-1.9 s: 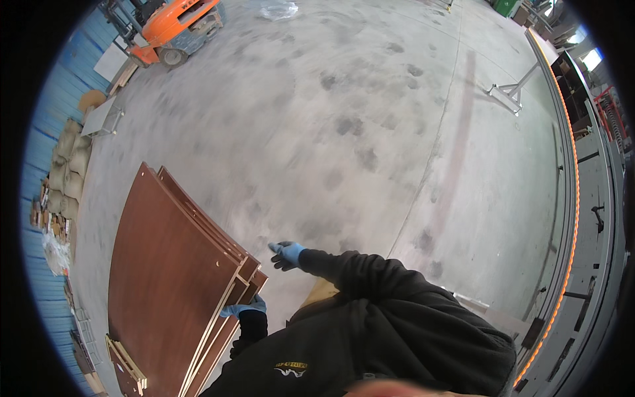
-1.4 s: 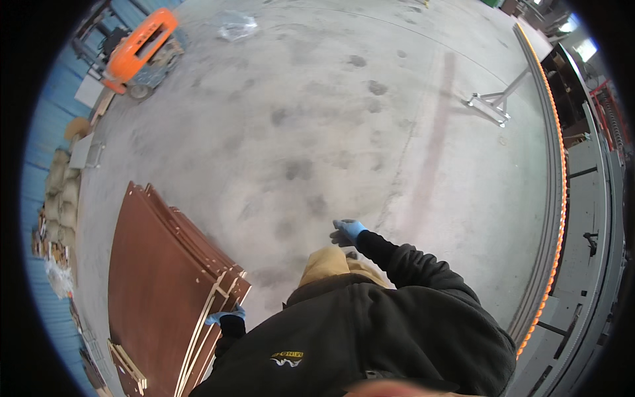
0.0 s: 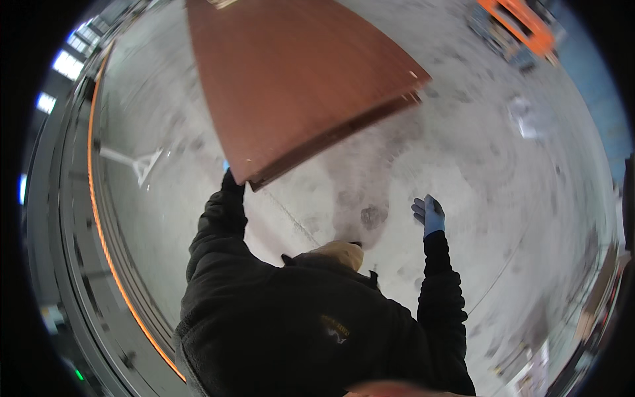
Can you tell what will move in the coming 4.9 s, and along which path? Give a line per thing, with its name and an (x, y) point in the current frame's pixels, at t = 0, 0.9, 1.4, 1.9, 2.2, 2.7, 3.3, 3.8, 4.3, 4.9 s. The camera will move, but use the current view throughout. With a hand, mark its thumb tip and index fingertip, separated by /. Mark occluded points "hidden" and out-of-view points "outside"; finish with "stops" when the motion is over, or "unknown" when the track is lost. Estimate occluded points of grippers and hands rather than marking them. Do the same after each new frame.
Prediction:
cart stacked with brown wooden panels: (283, 65) (267, 65) (263, 76) (277, 95) (278, 126) (330, 197) (403, 267) (454, 342) (475, 382) outside
left hand: (236, 133)/(243, 145) (234, 128)/(242, 143) (231, 141)/(236, 156) (231, 158)/(237, 174) (229, 183)/(242, 191) (275, 257)/(288, 262) (324, 351)/(333, 351) (369, 389)/(375, 387) outside outside
right hand: (428, 198)/(425, 196) (398, 84)/(386, 86) (390, 88)/(383, 91) (382, 94)/(380, 95) (386, 97)/(379, 99) (463, 167)/(446, 161) (512, 260)/(490, 262) (530, 332)/(511, 330) (525, 373)/(515, 363) outside

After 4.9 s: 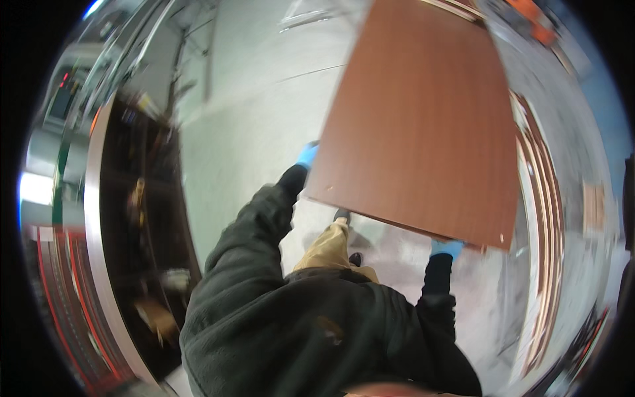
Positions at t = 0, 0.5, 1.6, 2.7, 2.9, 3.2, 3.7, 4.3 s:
cart stacked with brown wooden panels: (422, 114) (397, 166) (325, 321) outside outside outside outside outside
left hand: (325, 140)/(328, 142) (307, 205)/(300, 198) (238, 304)/(244, 297) (224, 394)/(229, 390) outside outside outside outside
right hand: (471, 230)/(459, 218) (443, 293)/(434, 279) outside/(358, 383) outside outside outside outside outside

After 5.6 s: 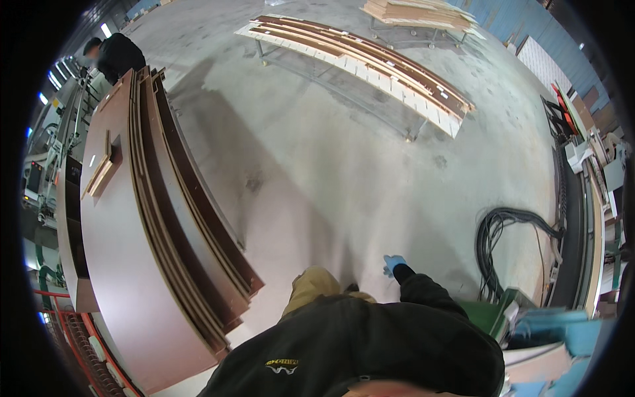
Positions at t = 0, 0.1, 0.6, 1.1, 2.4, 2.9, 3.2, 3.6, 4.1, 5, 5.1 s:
left hand: (276, 290)/(282, 296) (273, 281)/(279, 287) (250, 175)/(252, 181) (231, 134)/(236, 141) (196, 64)/(193, 68) (199, 26)/(199, 29) (205, 27)/(205, 31) (211, 20)/(210, 24) (233, 2)/(232, 4) outside outside
right hand: (383, 255)/(386, 261) (378, 230)/(379, 235) (372, 173)/(372, 179) (319, 93)/(320, 94) (226, 31)/(227, 32) (245, 31)/(248, 31) (238, 13)/(238, 14) (247, 8)/(248, 9) (261, 4)/(262, 5) outside outside

